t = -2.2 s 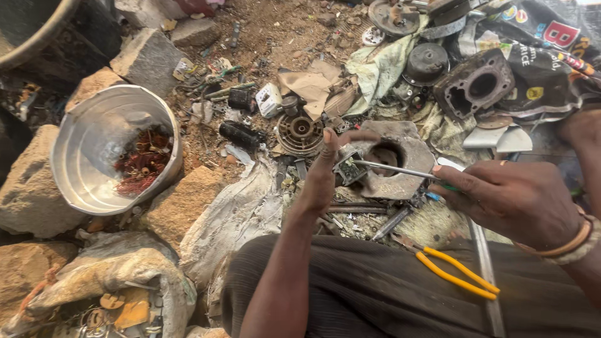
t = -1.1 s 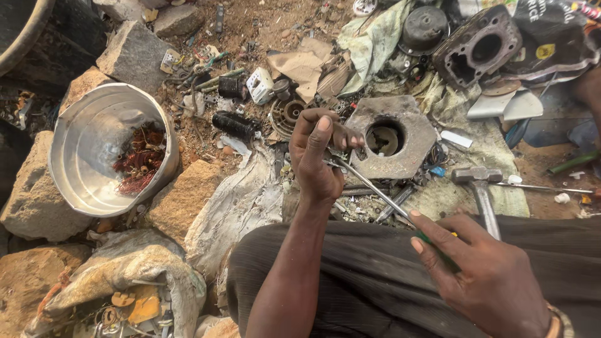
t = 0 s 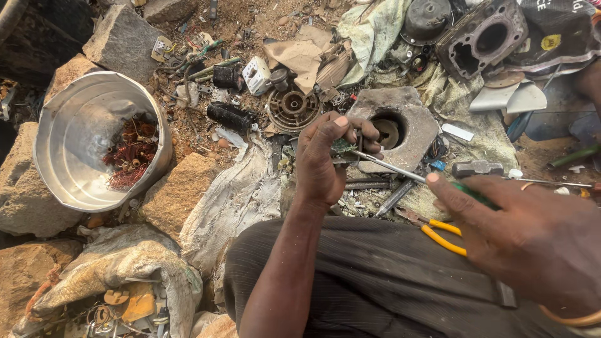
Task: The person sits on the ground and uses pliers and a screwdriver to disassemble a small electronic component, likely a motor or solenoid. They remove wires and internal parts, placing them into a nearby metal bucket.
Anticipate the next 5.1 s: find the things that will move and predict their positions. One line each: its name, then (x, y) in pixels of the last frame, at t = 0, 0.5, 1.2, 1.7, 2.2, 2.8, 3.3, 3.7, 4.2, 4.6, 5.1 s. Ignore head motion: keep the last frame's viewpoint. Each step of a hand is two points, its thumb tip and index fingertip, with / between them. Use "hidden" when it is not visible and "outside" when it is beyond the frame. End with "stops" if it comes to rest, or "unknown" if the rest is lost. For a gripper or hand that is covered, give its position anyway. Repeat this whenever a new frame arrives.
green-handled screwdriver: (427, 181) (430, 196) (437, 179) (444, 160) (441, 174) (385, 195) (378, 207) (408, 177) (417, 168) (424, 181) (420, 182)
small metal housing with green circuit board: (346, 147) (332, 135) (332, 141) (335, 148) (337, 136) (325, 138) (333, 147) (336, 147) (323, 142) (317, 137) (321, 138)
left hand: (342, 123)/(346, 137) (308, 105)/(329, 119) (333, 115)/(352, 125) (319, 120)/(325, 135) (325, 111)/(345, 116) (310, 116)/(323, 110) (320, 125)/(330, 142) (329, 123)/(338, 136) (307, 116)/(329, 121) (286, 115)/(326, 110) (294, 102)/(326, 121)
right hand: (468, 223)/(437, 182) (449, 217)/(445, 186) (463, 212)/(455, 167) (462, 183)/(465, 161) (464, 207)/(462, 171) (400, 228)/(390, 201) (381, 234)/(379, 201) (428, 215)/(417, 177) (463, 210)/(434, 166) (450, 217)/(444, 186) (440, 217)/(434, 182)

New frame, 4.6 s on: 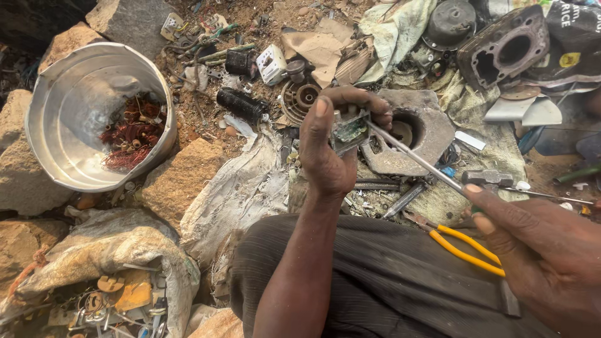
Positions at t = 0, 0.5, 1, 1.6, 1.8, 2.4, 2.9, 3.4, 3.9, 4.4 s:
green-handled screwdriver: (453, 185) (440, 190) (431, 191) (471, 159) (482, 155) (458, 168) (419, 198) (443, 175) (455, 212) (418, 235)
small metal housing with green circuit board: (350, 131) (352, 132) (352, 129) (366, 149) (368, 155) (372, 149) (368, 129) (370, 138) (341, 125) (392, 133)
left hand: (322, 104)/(363, 103) (327, 92)/(360, 115) (313, 93)/(356, 113) (367, 109)/(391, 146) (373, 114)/(393, 145) (369, 108)/(393, 140) (360, 112)/(378, 91) (362, 118)/(390, 122) (321, 93)/(352, 94) (368, 103)/(403, 102)
right hand: (478, 223)/(472, 192) (467, 222)/(464, 186) (483, 232)/(472, 193) (521, 183)/(501, 153) (514, 148)/(530, 156) (512, 194)/(492, 163) (443, 222)/(442, 193) (476, 214)/(453, 173) (449, 237)/(443, 208) (429, 242)/(440, 228)

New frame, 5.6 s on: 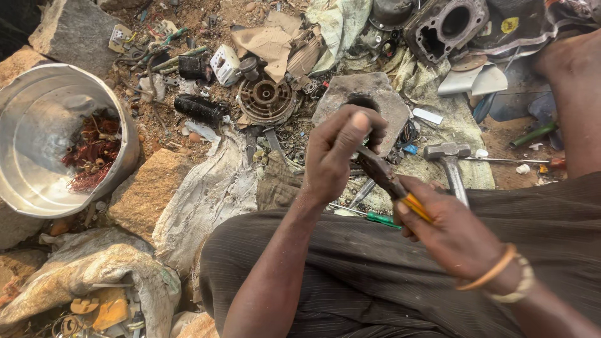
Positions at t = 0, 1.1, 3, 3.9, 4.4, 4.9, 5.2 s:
yellow-handled pliers: (406, 198) (386, 217) (415, 200) (416, 212) (418, 209) (417, 198) (432, 201)
small metal housing with green circuit board: (362, 146) (354, 150) hidden (307, 104) hidden hidden hidden
left hand: (357, 119)/(382, 127) (353, 128)/(367, 130) outside (292, 107)/(301, 63) (399, 156)/(396, 117) (72, 53)/outside (365, 228)/(358, 199)
right hand: (398, 208)/(387, 195) (375, 201)/(365, 217) (412, 201)/(402, 190) (412, 195)/(405, 197) (411, 191)/(402, 194) (405, 182)/(397, 190) (416, 200)/(419, 180)

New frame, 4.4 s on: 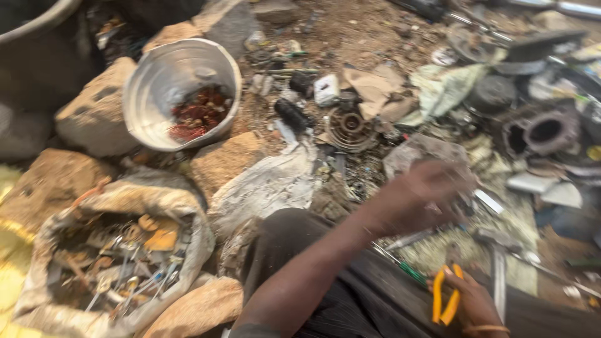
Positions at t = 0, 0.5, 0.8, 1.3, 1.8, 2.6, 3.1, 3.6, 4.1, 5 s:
yellow-handled pliers: (448, 285) (450, 275) (465, 283) (451, 277) (448, 268) (437, 264) (444, 260) (444, 260) (487, 269) (469, 261)
small metal piston with pin: (348, 99) (348, 99) (348, 99) (348, 99) (348, 99) (406, 149) (465, 200) (443, 172) (442, 166) (451, 173)
left hand: (460, 222)/(472, 187) (270, 48)/outside (395, 276)/(396, 248) (362, 230)/(357, 229) (349, 151)/(346, 154) (347, 121)/(341, 109) (451, 202)/(449, 183) (436, 176)/(432, 164) (430, 166)/(434, 164) (438, 178)/(440, 165)
right hand: (445, 266)/(434, 265) (442, 255)/(430, 259) (449, 275)/(457, 259) (435, 279)/(451, 259) (433, 281)/(451, 261) (430, 280)/(447, 264) (449, 268)/(449, 258) (438, 263)/(466, 255) (462, 285)/(453, 264) (478, 277)/(442, 263)

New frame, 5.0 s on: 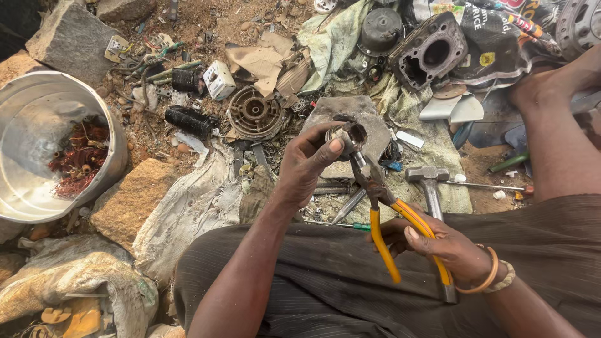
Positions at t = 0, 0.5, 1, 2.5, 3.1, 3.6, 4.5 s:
small metal piston with pin: (346, 139) (345, 141) (346, 141) (406, 196) (407, 200) (412, 199) (411, 204)
left hand: (337, 147)/(343, 128) (341, 151)/(344, 129) (349, 152)/(348, 131) (401, 235)/(398, 164) (399, 226)/(405, 173) (402, 221)/(399, 180) (399, 219)/(399, 182)
right hand: (407, 229)/(378, 222) (414, 230)/(381, 215) (400, 236)/(371, 219) (408, 219)/(412, 184) (418, 218)/(416, 183) (405, 227)/(421, 184) (402, 227)/(419, 191)

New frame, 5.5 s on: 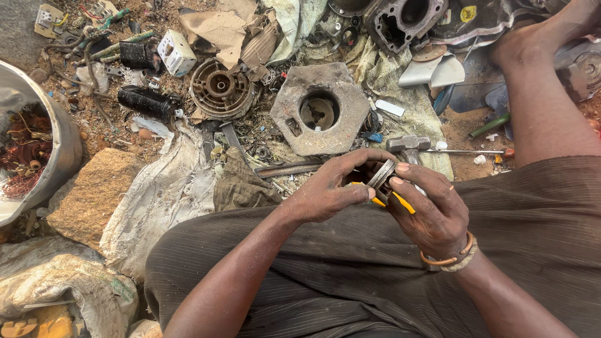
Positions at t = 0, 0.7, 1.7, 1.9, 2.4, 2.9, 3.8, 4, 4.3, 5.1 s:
small metal piston with pin: (386, 177) (399, 179) (380, 184) (381, 199) (419, 190) (407, 185) (408, 185) (405, 183) (407, 188) (398, 196)
left hand: (370, 199)/(391, 162) (372, 182)/(379, 139) (47, 316)/outside (147, 238)/(148, 242) (416, 198)/(412, 171) (394, 208)/(407, 171) (392, 203)/(402, 165) (390, 203)/(399, 164) (383, 198)/(399, 164) (381, 200)/(393, 193)
right hand: (382, 198)/(395, 182) (400, 203)/(399, 163) (389, 201)/(383, 169) (391, 222)/(389, 180) (411, 212)/(431, 176) (403, 209)/(423, 185) (400, 209)/(425, 169) (398, 207)/(422, 167) (397, 209)/(420, 169) (395, 200)/(382, 180)

